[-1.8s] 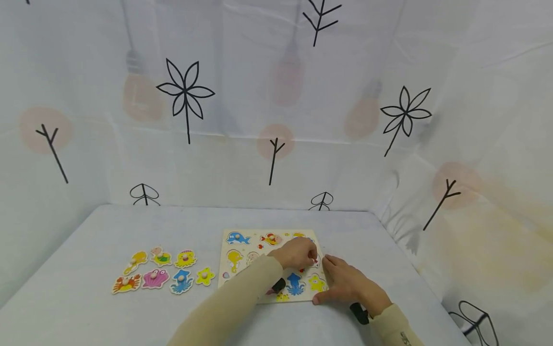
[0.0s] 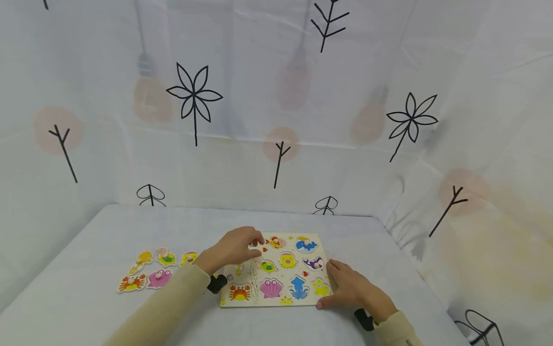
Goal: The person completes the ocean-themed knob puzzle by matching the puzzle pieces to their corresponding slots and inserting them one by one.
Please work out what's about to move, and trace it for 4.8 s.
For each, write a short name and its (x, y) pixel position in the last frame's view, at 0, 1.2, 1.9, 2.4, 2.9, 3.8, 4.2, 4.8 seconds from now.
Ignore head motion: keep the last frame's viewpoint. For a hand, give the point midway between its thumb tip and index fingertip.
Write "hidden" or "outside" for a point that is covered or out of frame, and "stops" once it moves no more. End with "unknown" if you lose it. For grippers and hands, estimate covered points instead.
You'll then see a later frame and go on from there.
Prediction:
round yellow fish puzzle piece: (190, 258) (190, 258) (193, 259) (192, 260) (201, 258) (248, 261) (267, 264) (284, 264)
left hand: (269, 251) (207, 259) (200, 261) (201, 261) (209, 259) (256, 261) (275, 265) (290, 266)

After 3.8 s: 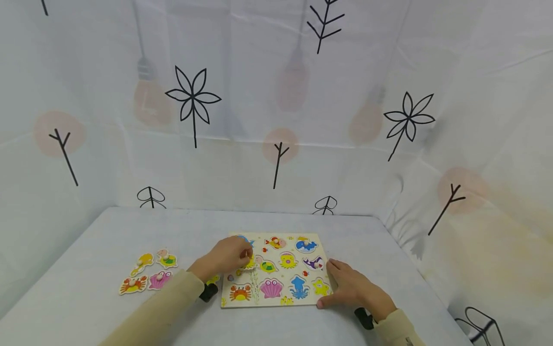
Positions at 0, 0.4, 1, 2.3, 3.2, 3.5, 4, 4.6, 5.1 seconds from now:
round yellow fish puzzle piece: (248, 261) (267, 264) (284, 264) stops
left hand: (256, 261) (275, 265) (290, 266) (298, 261) (281, 266) (264, 267) (234, 266) (191, 265) (175, 262)

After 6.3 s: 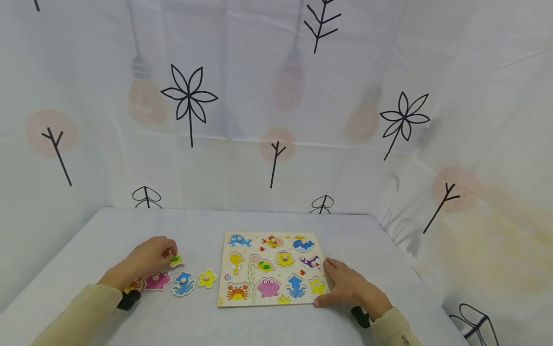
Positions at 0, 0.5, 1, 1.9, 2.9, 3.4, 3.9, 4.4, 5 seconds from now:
green turtle puzzle piece: (175, 259) (194, 258) (217, 260) (246, 263) (262, 264) stops
left hand: (180, 261) (201, 259) (224, 260) (252, 264) (267, 266) (271, 265) stops

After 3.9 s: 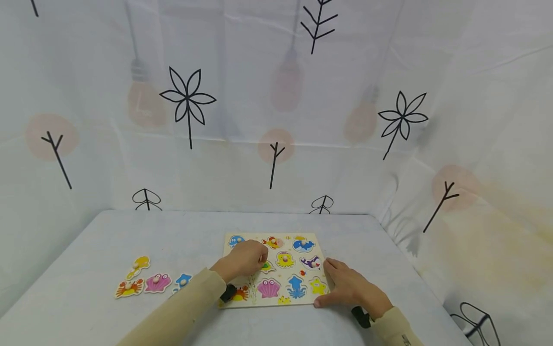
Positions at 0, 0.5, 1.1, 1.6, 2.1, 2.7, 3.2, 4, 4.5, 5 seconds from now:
left hand: (271, 266) (272, 266) (273, 266) (273, 265) (260, 267) (228, 270) (195, 269) (155, 265) (146, 268) (146, 269)

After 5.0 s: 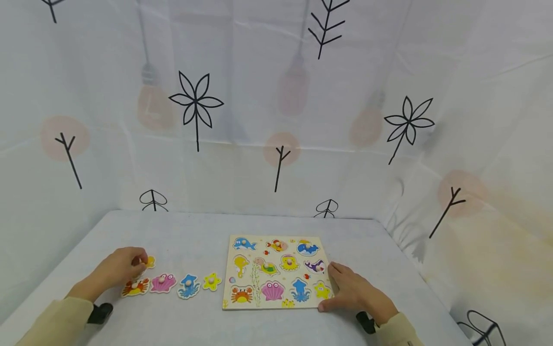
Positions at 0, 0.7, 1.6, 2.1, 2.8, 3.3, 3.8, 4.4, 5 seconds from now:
yellow seahorse puzzle piece: (146, 264) (160, 261) (206, 259) (227, 260) (240, 264) stops
left hand: (152, 269) (166, 265) (212, 264) (234, 263) (244, 269) (245, 270) (245, 270) (250, 268) (250, 268)

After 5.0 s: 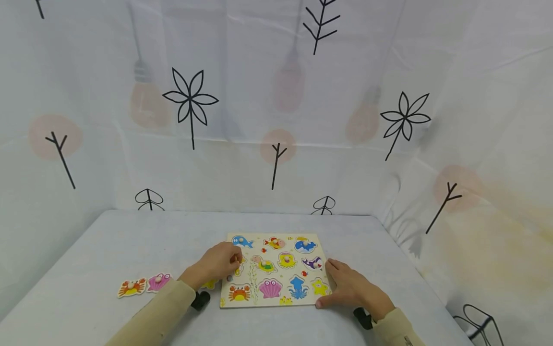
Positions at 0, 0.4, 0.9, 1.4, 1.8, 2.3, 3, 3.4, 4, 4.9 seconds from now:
yellow starfish puzzle piece: (209, 284) (209, 284) (209, 284) (210, 281) (210, 282) (211, 281) (231, 277) (247, 278) (277, 282) (308, 285)
left hand: (247, 266) (242, 264) (224, 274) (219, 282) (219, 282) (218, 282) (238, 277) (255, 277) (284, 282) (316, 285)

